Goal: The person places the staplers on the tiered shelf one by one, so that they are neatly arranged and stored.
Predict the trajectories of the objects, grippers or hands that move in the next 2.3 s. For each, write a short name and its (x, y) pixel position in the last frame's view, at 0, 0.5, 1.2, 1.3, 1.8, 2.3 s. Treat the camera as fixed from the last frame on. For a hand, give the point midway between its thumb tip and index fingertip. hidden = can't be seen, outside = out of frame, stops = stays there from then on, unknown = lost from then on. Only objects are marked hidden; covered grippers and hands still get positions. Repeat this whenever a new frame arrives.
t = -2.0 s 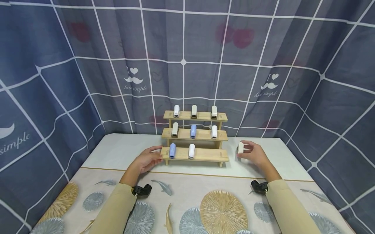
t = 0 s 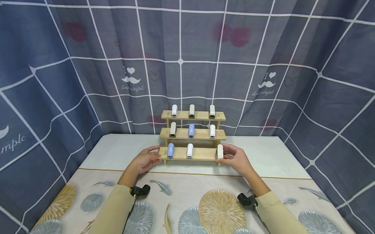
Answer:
cream white mini stapler: (220, 151) (218, 151) (213, 151) stops
right hand: (218, 153) (216, 152) (211, 152) stops

